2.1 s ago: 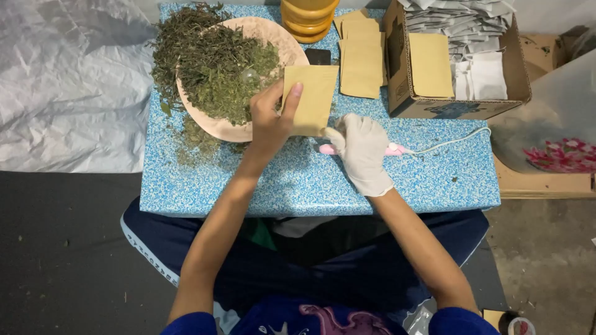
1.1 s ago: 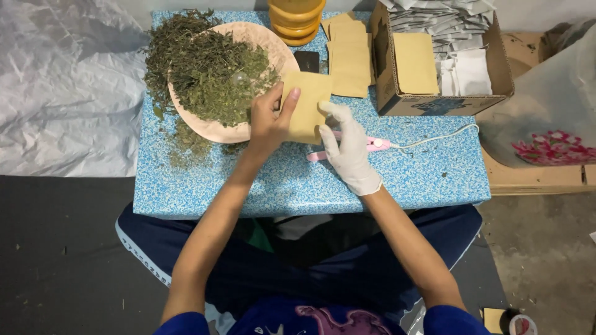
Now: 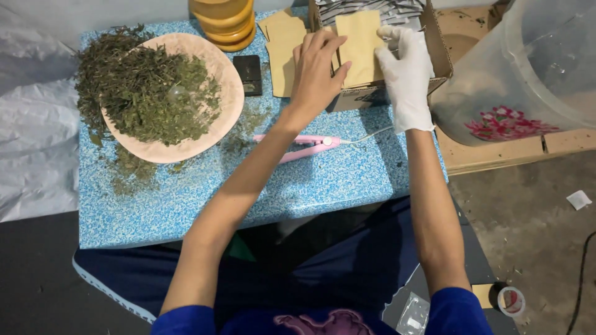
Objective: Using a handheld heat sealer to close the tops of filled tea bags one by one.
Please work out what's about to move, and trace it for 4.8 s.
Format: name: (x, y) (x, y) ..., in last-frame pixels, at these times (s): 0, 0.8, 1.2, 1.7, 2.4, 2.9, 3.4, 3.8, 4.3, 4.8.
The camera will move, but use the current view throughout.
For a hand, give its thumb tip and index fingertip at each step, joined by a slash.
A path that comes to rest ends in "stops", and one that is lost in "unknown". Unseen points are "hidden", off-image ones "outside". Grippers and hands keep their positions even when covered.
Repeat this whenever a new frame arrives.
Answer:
white filled tea bag: hidden hidden (419, 43) (419, 47) (315, 60) (260, 116) (262, 120) (262, 122) (269, 121) (272, 123)
left hand: (347, 65)/(345, 40) (368, 70)/(361, 40) (404, 60)/(412, 42) (407, 73)/(407, 64) (319, 63)/(316, 51) (255, 103)/(258, 114) (253, 114)/(259, 111) (254, 116)/(259, 113) (257, 117)/(256, 113) (261, 117)/(259, 114)
right hand: (380, 53)/(383, 33) (413, 44)/(406, 36) (432, 47)/(441, 46) (428, 57)/(437, 52) (327, 67)/(338, 61) (262, 105)/(268, 90) (270, 104)/(274, 115) (271, 105)/(271, 103) (356, 43)/(372, 63) (354, 48)/(379, 64)

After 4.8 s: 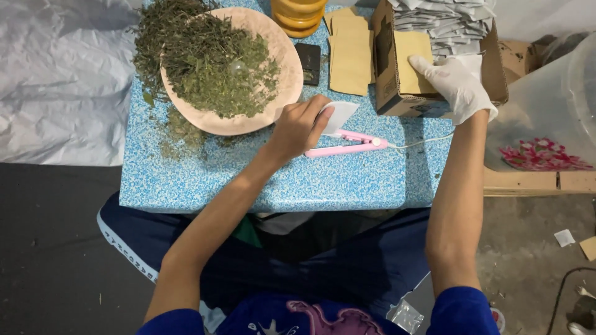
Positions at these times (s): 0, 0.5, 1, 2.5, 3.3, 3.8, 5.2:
pink handheld heat sealer: (347, 144) (347, 144) (347, 144) (347, 144) (347, 144) (347, 144) (378, 111)
white filled tea bag: (338, 116) (339, 116) (339, 117) (330, 115) (328, 108) (327, 96) (321, 93)
left hand: (329, 109)/(328, 105) (329, 109)/(329, 106) (330, 110)/(329, 107) (329, 105)/(328, 106) (333, 113)/(334, 96) (319, 91)/(320, 92) (309, 86)/(310, 93)
right hand: (415, 60)/(431, 80) (415, 58)/(428, 79) (408, 66)/(418, 70) (340, 105)/(334, 110) (345, 99)/(341, 110) (353, 97)/(348, 88) (371, 117)/(374, 92)

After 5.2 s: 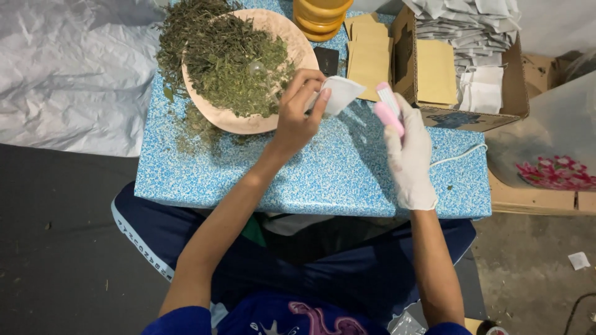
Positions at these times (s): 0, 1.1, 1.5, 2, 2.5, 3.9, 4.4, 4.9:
pink handheld heat sealer: (395, 117) (369, 101) (369, 102) (369, 102) (367, 103) (355, 103) (359, 102) (363, 108)
white filled tea bag: (339, 96) (339, 102) (339, 103) (339, 104) (336, 104) (322, 102) (325, 104) (333, 109)
left hand: (328, 88)/(328, 95) (342, 95)/(343, 99) (343, 96)/(344, 101) (341, 95)/(342, 103) (340, 94)/(340, 101) (340, 98)/(342, 92) (351, 102)/(347, 96) (362, 117)/(346, 104)
right hand: (388, 123)/(392, 97) (340, 114)/(366, 94) (339, 114)/(365, 96) (341, 112)/(364, 95) (341, 110)/(363, 97) (365, 80)/(365, 101) (367, 73)/(351, 88) (375, 76)/(356, 89)

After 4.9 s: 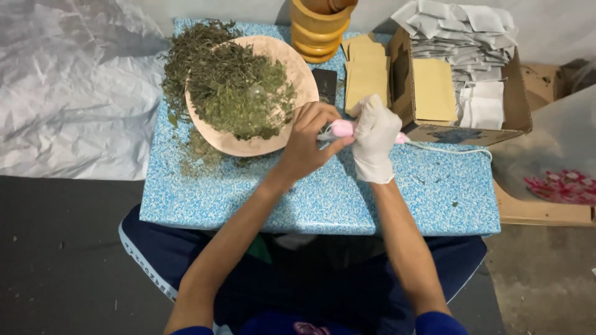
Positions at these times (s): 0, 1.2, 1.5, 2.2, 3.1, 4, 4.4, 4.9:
pink handheld heat sealer: (357, 131) (365, 131) (365, 131) (367, 131) (370, 132) (374, 132) (386, 134) (370, 130)
white filled tea bag: (328, 133) (341, 134) (341, 135) (341, 133) (339, 131) (336, 125) (310, 110) (322, 117)
left hand: (356, 140)/(340, 128) (348, 132)/(334, 136) (347, 131)/(334, 135) (347, 129)/(333, 133) (342, 126)/(329, 131) (335, 120)/(322, 126) (305, 104)/(299, 120) (319, 113)/(312, 125)
right hand: (367, 101)/(350, 112) (394, 99)/(367, 118) (397, 100)/(368, 120) (399, 101)/(369, 123) (403, 100)/(374, 121) (409, 103)/(378, 123) (417, 107)/(390, 122) (397, 107)/(378, 124)

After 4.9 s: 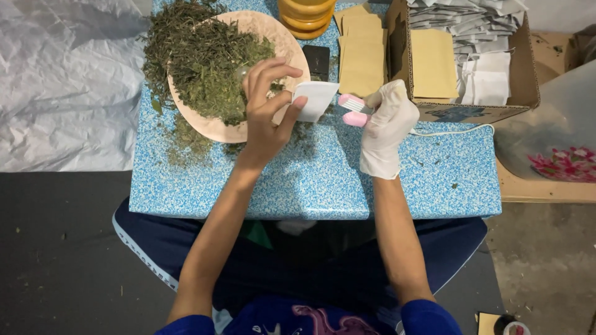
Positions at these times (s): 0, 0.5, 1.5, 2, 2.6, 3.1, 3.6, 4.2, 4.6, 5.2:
pink handheld heat sealer: (366, 114) (363, 114) (358, 117) (351, 115) (351, 112) (347, 100) (349, 104) (342, 113) (336, 112) (342, 110)
white filled tea bag: (314, 100) (321, 104) (324, 107) (321, 105) (327, 108) (324, 110) (327, 111) (313, 123) (306, 120) (313, 118)
left hand: (309, 97)/(303, 110) (316, 103)/(303, 117) (317, 103)/(305, 113) (314, 100)/(304, 113) (321, 106)/(307, 113) (327, 107)/(312, 113) (329, 111)/(318, 115) (341, 129)/(326, 113) (332, 118)/(327, 111) (340, 123)/(327, 108)
right hand: (394, 86)/(375, 106) (389, 86)/(370, 105) (389, 92)/(365, 105) (372, 96)/(357, 105) (377, 87)/(356, 101) (370, 66)/(351, 88) (372, 75)/(352, 94) (360, 81)/(344, 102) (344, 85)/(339, 99) (357, 79)/(340, 96)

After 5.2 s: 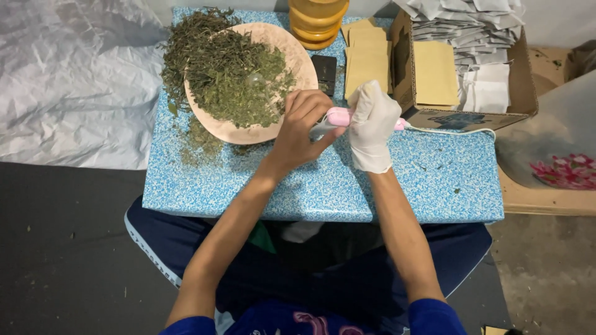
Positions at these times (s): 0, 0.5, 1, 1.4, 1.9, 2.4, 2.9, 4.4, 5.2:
pink handheld heat sealer: (352, 118) (358, 116) (357, 116) (356, 117) (358, 117) (358, 117) (358, 118) (362, 117) (366, 117)
left hand: (350, 130)/(337, 116) (336, 122)/(325, 120) (340, 117)/(326, 122) (339, 117)/(325, 122) (340, 116)/(325, 122) (339, 117)/(323, 123) (337, 116)/(322, 122) (332, 113)/(320, 120) (327, 108)/(315, 119)
right hand: (367, 89)/(349, 105) (375, 85)/(355, 102) (375, 85)/(357, 101) (376, 83)/(358, 102) (376, 83)/(359, 102) (378, 84)/(361, 103) (378, 84)/(361, 104) (382, 83)/(366, 103) (389, 85)/(369, 105)

